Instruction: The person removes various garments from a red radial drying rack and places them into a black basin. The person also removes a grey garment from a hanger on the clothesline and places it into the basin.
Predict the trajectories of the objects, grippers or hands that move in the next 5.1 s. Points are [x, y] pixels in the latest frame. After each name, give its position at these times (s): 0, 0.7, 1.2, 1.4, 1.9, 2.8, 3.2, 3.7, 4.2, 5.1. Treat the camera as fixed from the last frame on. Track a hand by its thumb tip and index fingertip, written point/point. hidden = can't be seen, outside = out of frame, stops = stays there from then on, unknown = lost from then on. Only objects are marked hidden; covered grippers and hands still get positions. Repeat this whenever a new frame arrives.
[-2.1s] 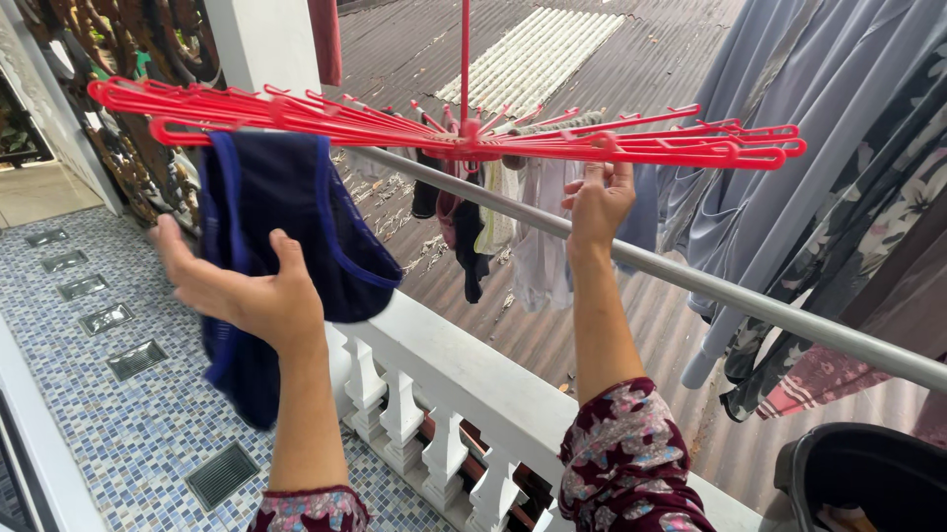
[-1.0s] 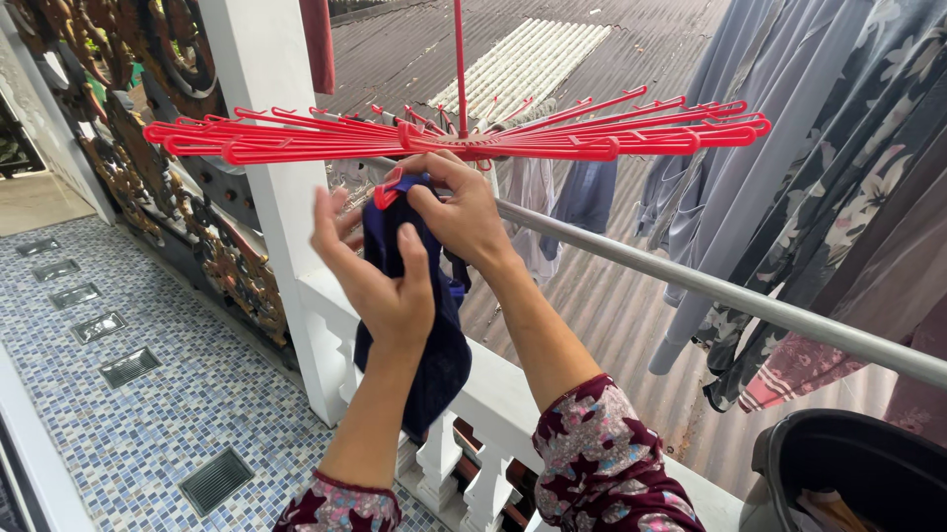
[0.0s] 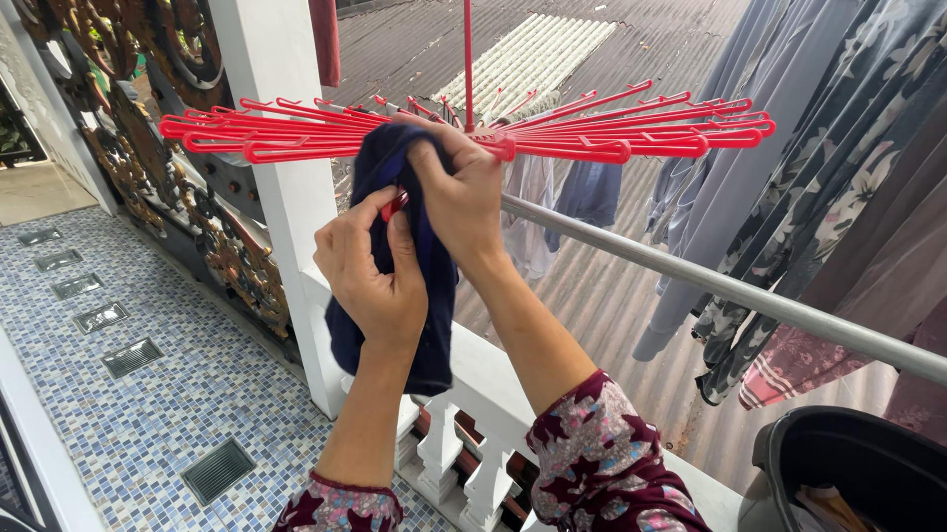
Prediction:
red radial drying rack: [469, 139] [447, 139] [447, 139] [447, 139] [447, 139] [447, 139] [447, 139] [457, 138] [439, 128] [421, 116]
navy blue underwear: [407, 244] [370, 293] [537, 345] [587, 378] [800, 459] outside stops
left hand: [402, 214]/[390, 195] [388, 258]/[358, 226] [529, 300]/[507, 263] [584, 323]/[564, 285] [789, 423]/[793, 390] [813, 406]/[819, 380] [679, 306]/[688, 279] [587, 274]/[590, 244] [589, 240]/[591, 211] [485, 211]/[445, 150]
right hand: [416, 140]/[399, 117] [376, 263]/[330, 230] [496, 313]/[509, 241] [566, 353]/[610, 266] [800, 456]/[805, 429] [918, 433]/[942, 424] [735, 247]/[753, 219] [684, 168]/[687, 140] [576, 197]/[586, 151] [651, 220]/[675, 203]

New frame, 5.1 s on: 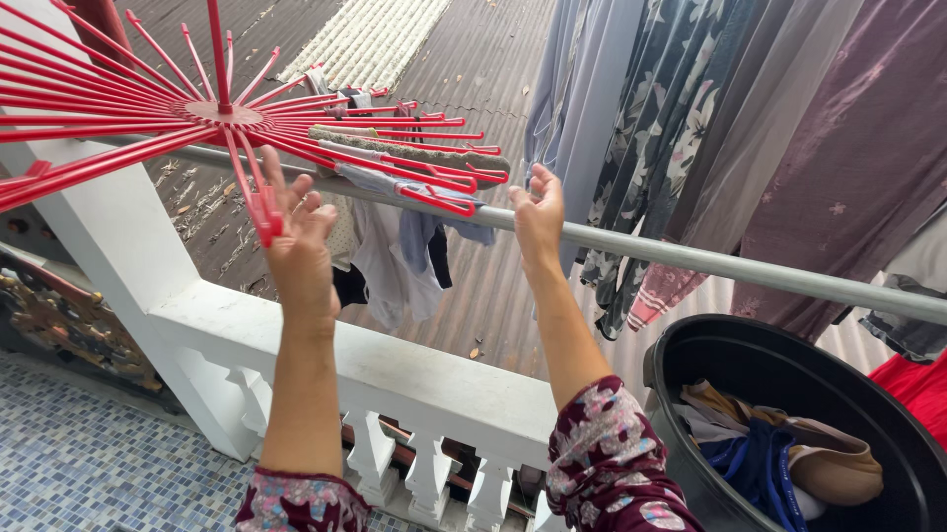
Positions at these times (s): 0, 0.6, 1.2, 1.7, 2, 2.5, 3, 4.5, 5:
red radial drying rack: [223, 114] [212, 103] [202, 105] [227, 102] [225, 106] [222, 102] [220, 103] [235, 101] [235, 97]
light blue underwear: [422, 214] [422, 214] [340, 219] [267, 248] [258, 261] [241, 250] [189, 260] [1, 247] [1, 247]
grey-green fuzzy cloth: [407, 151] [407, 151] [407, 151] [407, 151] [407, 151] [309, 210] [275, 216] [187, 231] [187, 231]
left hand: [332, 215]/[262, 153] [216, 208]/[174, 166] [366, 235]/[333, 219] [346, 236]/[287, 232] [367, 235]/[298, 234] [350, 244]/[351, 245] [296, 252]/[293, 240] [386, 243]/[394, 222] [334, 238]/[343, 211]
right hand: [515, 186]/[535, 165] [462, 190]/[451, 184] [295, 245]/[290, 207] [207, 345]/[190, 275] [203, 358]/[186, 284] [217, 348]/[199, 285] [445, 213]/[454, 200] [208, 276]/[221, 245] [291, 256]/[290, 218]

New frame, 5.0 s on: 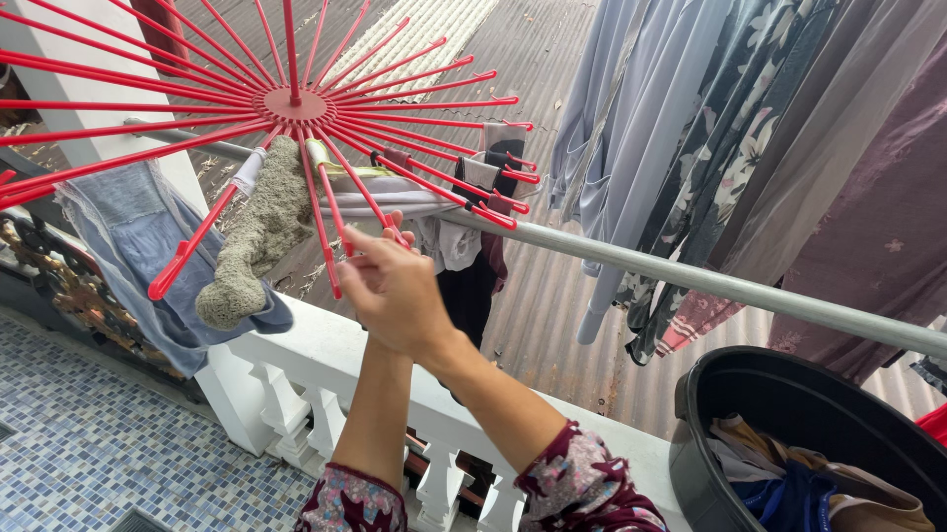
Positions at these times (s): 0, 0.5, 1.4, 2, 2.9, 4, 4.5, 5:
red radial drying rack: [294, 105] [282, 108] [289, 113] [280, 115] [255, 119] [265, 119] [242, 118] [230, 116]
pale grey-white garment: [436, 229] [410, 226] [412, 240] [401, 310] [398, 302] [327, 290] [319, 257] [308, 230]
grey-green fuzzy cloth: [259, 233] [259, 233] [259, 233] [259, 233] [403, 253] [400, 231] [476, 206] [476, 206]
left hand: [380, 248]/[390, 222] [349, 235]/[365, 219] [389, 237]/[403, 221] [431, 324]/[349, 308] [427, 326]/[426, 338] [411, 256]/[394, 234] [416, 268]/[390, 247] [392, 273]/[371, 254]
right hand: [343, 267]/[344, 229] [433, 226]/[436, 204] [403, 234]/[414, 225] [401, 252]/[389, 260] [454, 243]/[414, 232] [492, 253]/[463, 241] [346, 258]/[343, 244] [322, 200]/[317, 196]

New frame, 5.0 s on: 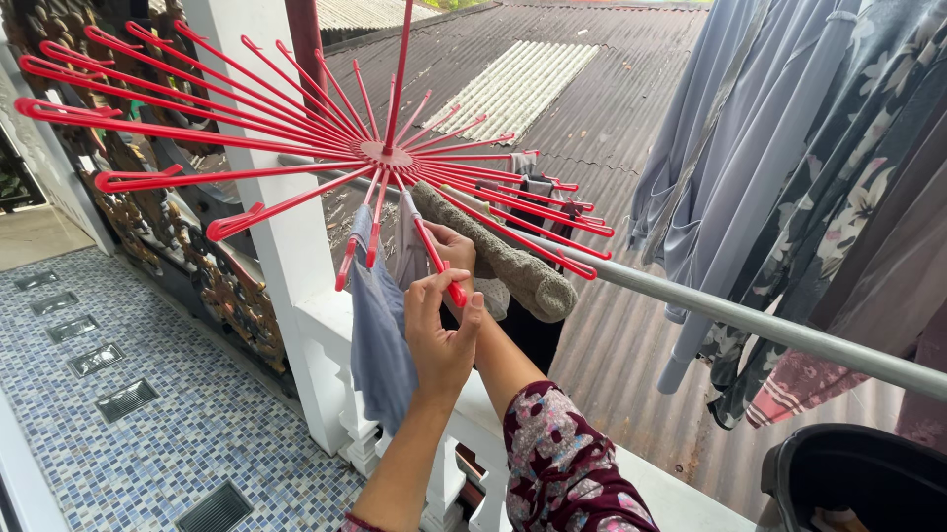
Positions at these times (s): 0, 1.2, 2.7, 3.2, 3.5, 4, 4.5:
red radial drying rack: [386, 154] [385, 156] [599, 211] [599, 211] [599, 211] [426, 156] [414, 154]
pale grey-white garment: [413, 251] [478, 400] outside [864, 521] stops
left hand: [482, 295]/[465, 277] [421, 307]/[465, 287] [828, 472]/[836, 465] [737, 401]/[745, 392] [637, 345]/[644, 332] [565, 313]/[579, 299] [493, 295]/[504, 283]
right hand: [423, 227]/[420, 224] [484, 284]/[478, 283] outside [853, 450]/[861, 434] [678, 334]/[677, 317] [590, 280]/[586, 267] [584, 283]/[590, 263]

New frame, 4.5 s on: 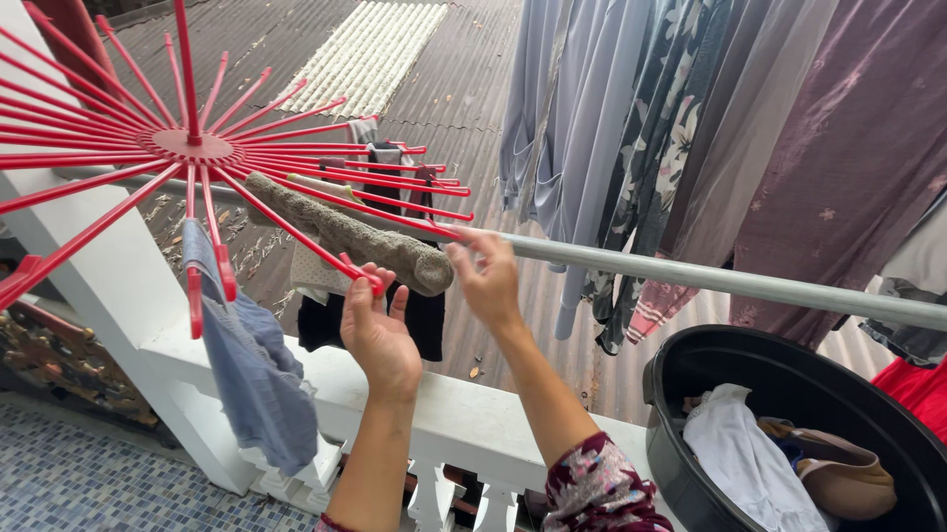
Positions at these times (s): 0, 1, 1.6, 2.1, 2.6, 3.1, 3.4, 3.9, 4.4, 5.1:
red radial drying rack: [194, 145] [198, 137] [200, 129] [187, 127] [183, 122] [188, 129] [197, 134] [198, 140] [192, 138] [200, 143]
cream dotted underwear with green trim: [318, 263] [318, 263] [330, 251] [310, 245] [304, 242] [315, 226] [316, 237] [297, 261] [306, 259] [339, 365]
grey-green fuzzy cloth: [355, 236] [265, 257] [165, 281] stops
left hand: [358, 284]/[368, 269] [317, 320]/[327, 285] [221, 332]/[247, 286] [185, 343]/[210, 298] [167, 348]/[199, 300] [182, 354]/[210, 298] [228, 350]/[258, 296] [315, 304]/[291, 292] [320, 302]/[303, 290] [322, 307]/[291, 293]
right hand: [452, 250]/[454, 230] [313, 316]/[314, 282] [357, 234]/[343, 230] [330, 222]/[309, 211] [318, 224]/[297, 214] [342, 258]/[323, 253] [347, 287]/[316, 275] [315, 300]/[289, 292] [305, 271]/[284, 236] [308, 305]/[295, 275]

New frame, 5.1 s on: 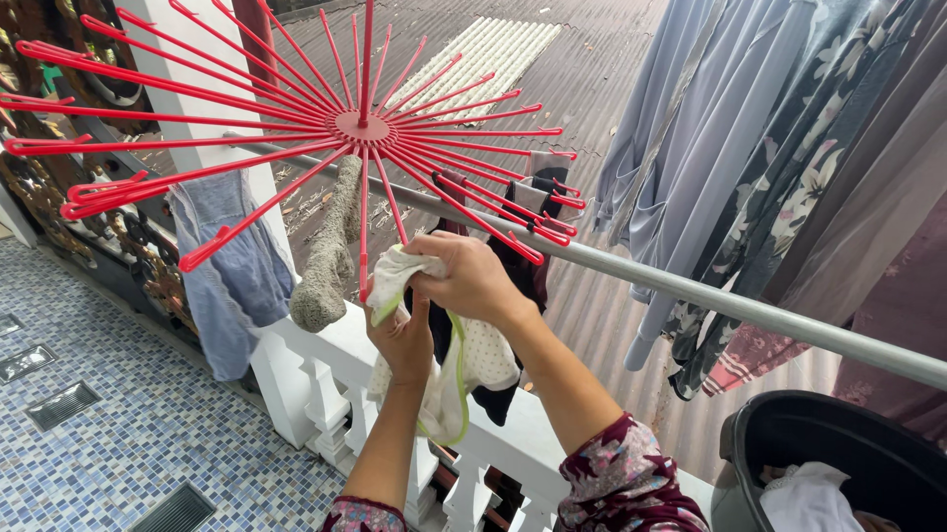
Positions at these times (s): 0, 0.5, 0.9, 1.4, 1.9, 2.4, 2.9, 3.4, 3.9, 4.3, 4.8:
red radial drying rack: [363, 127] [364, 127] [367, 127] [371, 122] [506, 176] [506, 176] [506, 176] [506, 176] [345, 119] [362, 117] [390, 117]
cream dotted underwear with green trim: [441, 340] [456, 353] [480, 361] [626, 415] [857, 463] outside outside stops
left hand: [422, 288]/[399, 270] [380, 300]/[403, 314] [443, 264]/[458, 267] [433, 261]/[440, 252] [513, 314]/[544, 299] [920, 508]/outside [735, 382]/[756, 387] [541, 301]/[557, 293] [509, 284]/[518, 278] [480, 267]/[498, 252] [379, 275]/[403, 269]
right hand: [415, 282]/[409, 254] [437, 282]/[432, 272] [470, 304]/[455, 277] [651, 316]/[633, 304] outside outside [815, 425]/[820, 403] [581, 264]/[588, 241] [558, 244]/[548, 235] [516, 290]/[503, 276] [567, 244]/[575, 230]

